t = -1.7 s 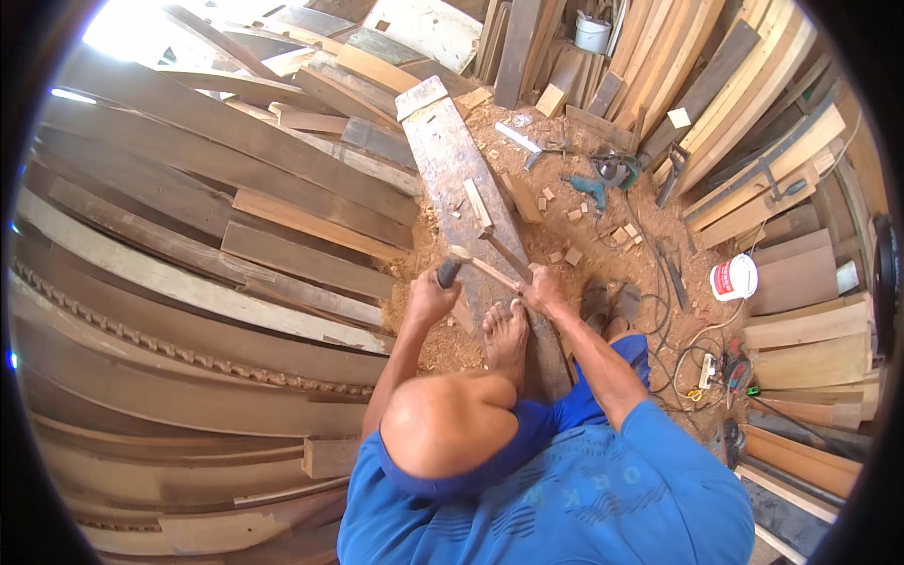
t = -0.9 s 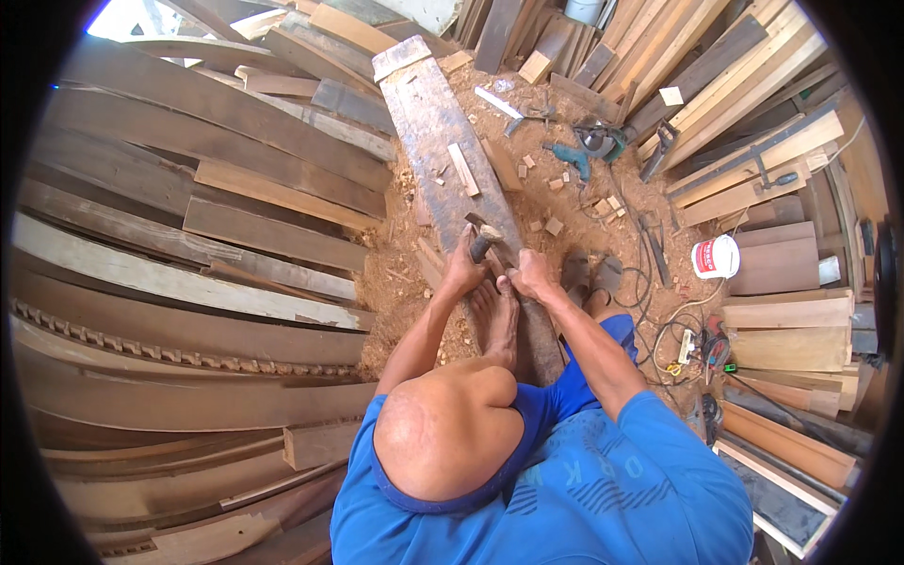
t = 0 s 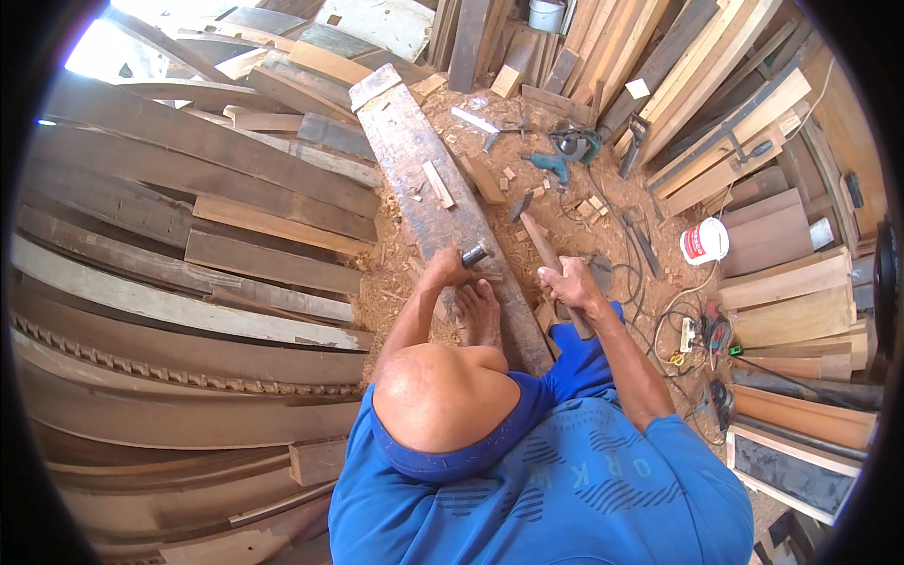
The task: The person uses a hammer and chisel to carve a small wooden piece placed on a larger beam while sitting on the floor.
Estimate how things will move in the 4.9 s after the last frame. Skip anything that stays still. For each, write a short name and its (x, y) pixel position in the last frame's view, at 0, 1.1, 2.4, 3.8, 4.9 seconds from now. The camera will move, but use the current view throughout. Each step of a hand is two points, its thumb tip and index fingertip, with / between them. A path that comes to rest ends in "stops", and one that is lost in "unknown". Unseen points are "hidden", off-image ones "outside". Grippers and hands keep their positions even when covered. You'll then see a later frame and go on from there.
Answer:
hammer with wooden handle: (544, 247) (484, 253) (532, 218) (587, 179) (484, 236)
wide chisel with dark handle: (468, 258) (440, 256) (433, 240) (457, 255) (414, 255)
left hand: (485, 271)/(484, 251) (454, 262)/(439, 253) (457, 230)/(449, 225) (476, 247)/(468, 242) (432, 228)/(420, 234)
right hand: (543, 272)/(551, 280) (497, 285)/(508, 280) (545, 261)/(541, 222) (537, 253)/(533, 204) (508, 254)/(500, 233)

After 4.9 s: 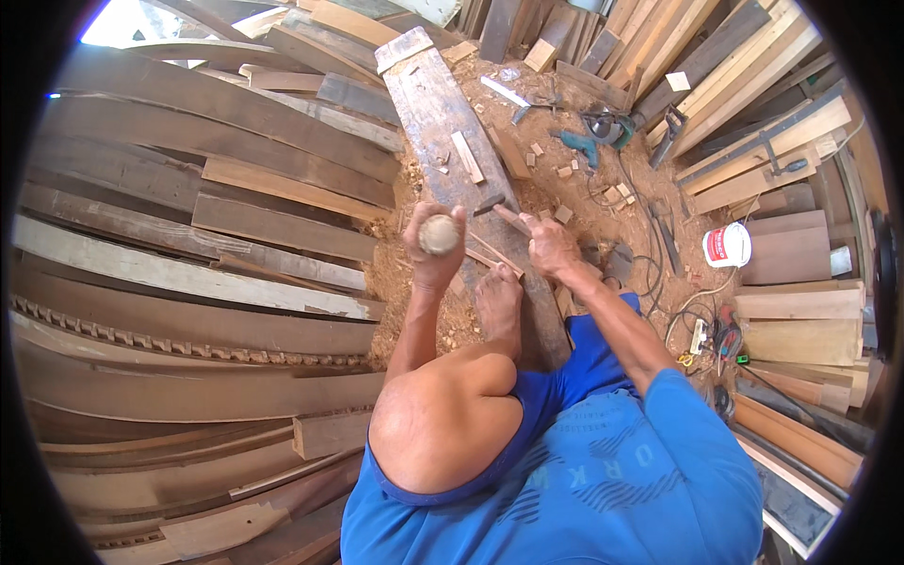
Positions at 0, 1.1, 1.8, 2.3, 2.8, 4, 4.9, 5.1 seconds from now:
hammer with wooden handle: (514, 222) (496, 291) stops
wide chisel with dark handle: (438, 237) (562, 252) (530, 235) (510, 234) (510, 260) (507, 276) (390, 265) (426, 258)
small thin wooden stick: (493, 256) (467, 237) (473, 233) (478, 242) (484, 270) (481, 277) (465, 294) (465, 294)
left hand: (460, 209)/(446, 214) (457, 249)/(463, 249) (467, 246)/(478, 245) (495, 255)/(491, 241) (486, 268)/(484, 253) (483, 314)/(478, 289) (441, 257)/(428, 245) (469, 258)/(459, 250)
right hand: (535, 239)/(528, 216) (541, 245)/(545, 243) (508, 230)/(511, 222) (490, 238)/(490, 237) (492, 263)/(492, 264) (491, 290)/(491, 286) (508, 240)/(502, 255) (535, 209)/(525, 220)

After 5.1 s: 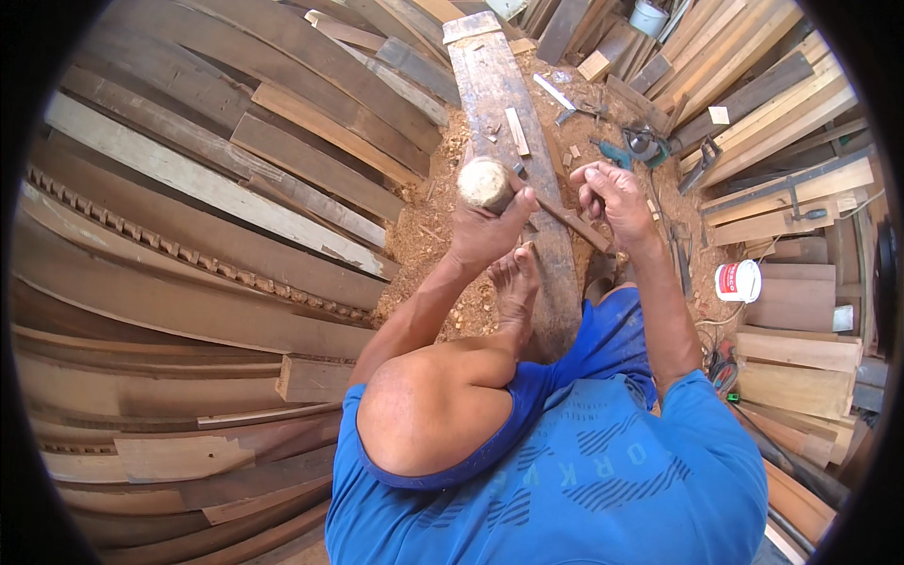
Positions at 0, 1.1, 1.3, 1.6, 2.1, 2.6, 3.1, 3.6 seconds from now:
wide chisel with dark handle: (484, 186) (497, 207) (496, 204) (494, 229) (490, 246) (486, 259) (552, 281) (585, 234)
small thin wooden stick: (528, 246) (528, 246) (528, 246) (528, 246) (528, 246) (528, 246) (528, 246) (518, 222)
left hand: (524, 196)/(517, 186) (537, 197)/(523, 188) (538, 195)/(524, 192) (536, 212)/(521, 215) (496, 393)/(495, 379) (509, 323)/(510, 304) (557, 275)/(573, 242) (507, 245)/(498, 237)
right hand: (588, 173)/(576, 183) (588, 175)/(574, 179) (588, 173)/(574, 178) (587, 132)/(569, 131) (423, 279)/(379, 213) (462, 244)/(443, 191) (548, 213)/(530, 212) (573, 217)/(572, 221)

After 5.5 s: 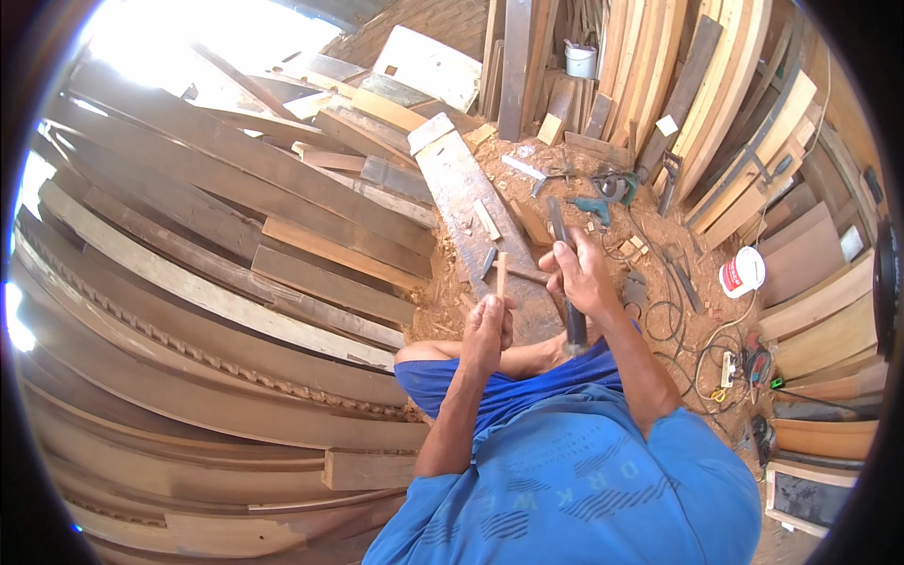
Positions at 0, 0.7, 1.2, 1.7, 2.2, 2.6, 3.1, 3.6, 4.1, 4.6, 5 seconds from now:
wide chisel with dark handle: (568, 275) (493, 364) (480, 367) (522, 342) (484, 367) (524, 338) (477, 367) (515, 340) (470, 369) (494, 364) (481, 353)
small thin wooden stick: (501, 280) (477, 307) (464, 275) (505, 368) (472, 288) (504, 358) (464, 282) (501, 365) (453, 277) stops
left hand: (496, 297)/(516, 305) (475, 333)/(486, 344) (454, 295)/(474, 299) (488, 372)/(499, 387) (461, 310)/(477, 308) (490, 366)/(498, 378) (455, 301)/(468, 300) (487, 367)/(498, 378) (447, 299)/(464, 302) (479, 350)/(496, 359) (447, 293)/(464, 294)
right hand: (551, 248)/(546, 247) (492, 329)/(486, 339) (467, 326)/(461, 337) (515, 311)/(509, 327) (470, 326)/(467, 341) (527, 302)/(518, 321) (464, 328)/(459, 341) (510, 309)/(503, 321) (456, 326)/(450, 338) (485, 328)/(484, 341) (468, 310)/(465, 321)

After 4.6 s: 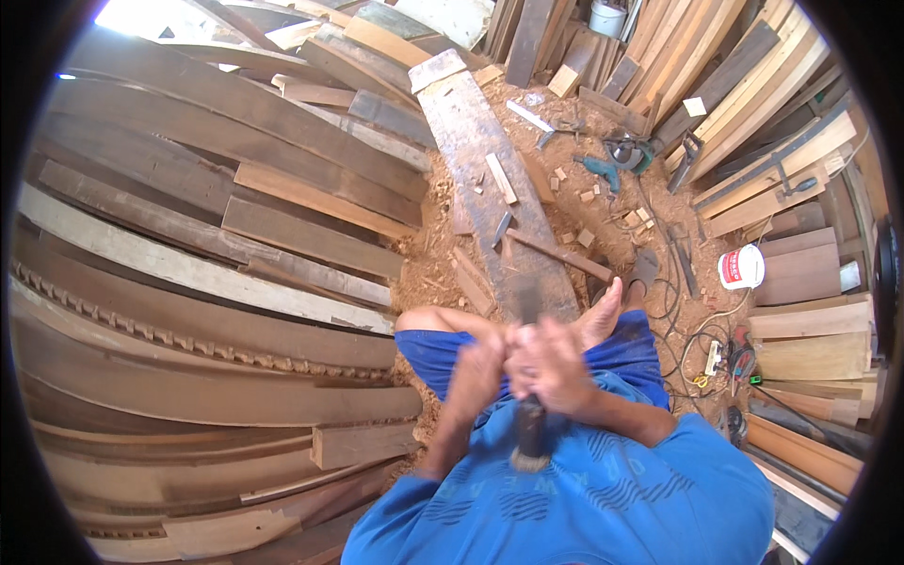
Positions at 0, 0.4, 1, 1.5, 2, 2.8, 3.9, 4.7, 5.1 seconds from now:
wide chisel with dark handle: (530, 379) (515, 365) (562, 372) (511, 387) (522, 389) (524, 386) (513, 371) (520, 368) (509, 383)
small thin wooden stick: (474, 256) (471, 252) (523, 361) (494, 272) (498, 283) (510, 286) (486, 257) (489, 281) (493, 267)
left hand: (500, 346)/(516, 355) (467, 278)/(487, 279) (509, 371)/(514, 382) (479, 302)/(489, 300) (493, 334)/(499, 330) (488, 324)/(506, 336) (471, 287)/(490, 290) (485, 308)/(496, 304) (471, 297)/(492, 296)
right hand: (522, 337)/(517, 349) (503, 312)/(496, 324) (557, 330)/(546, 346) (496, 342)/(492, 357) (521, 341)/(512, 355) (510, 340)/(503, 356) (505, 315)/(492, 317) (511, 318)/(503, 324) (492, 337)/(486, 345)

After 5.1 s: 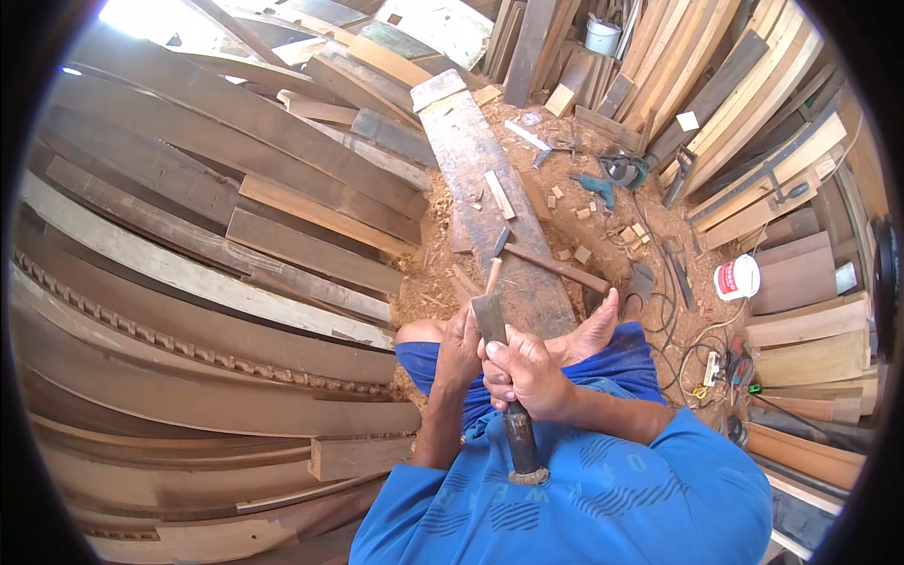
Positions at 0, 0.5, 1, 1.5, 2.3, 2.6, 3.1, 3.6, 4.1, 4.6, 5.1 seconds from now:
wide chisel with dark handle: (508, 387) (573, 354) (509, 397) (514, 396) (509, 395) (556, 361) (504, 390) (540, 361) (553, 381) (507, 387) (539, 321)
small thin wooden stick: (493, 278) (474, 354) (488, 281) (482, 282) (495, 280) (487, 351) (482, 278) (485, 311) (516, 355) (490, 280) (502, 322)
left hand: (471, 307)/(492, 306) (467, 357)/(487, 372) (466, 309)/(482, 317) (474, 320)/(492, 322) (475, 318)/(492, 314) (484, 361)/(497, 367) (462, 303)/(483, 309) (485, 331)/(497, 328) (507, 372)/(514, 367) (471, 313)/(484, 301) (488, 341)/(511, 346)
right hand: (492, 343)/(486, 351) (574, 307)/(564, 311) (488, 359)/(484, 367) (495, 354)/(490, 364) (491, 358)/(485, 366) (553, 318)/(544, 323) (484, 353)/(481, 363) (535, 310)/(526, 319) (553, 343)/(544, 350) (490, 345)/(484, 351) (514, 300)/(511, 301)

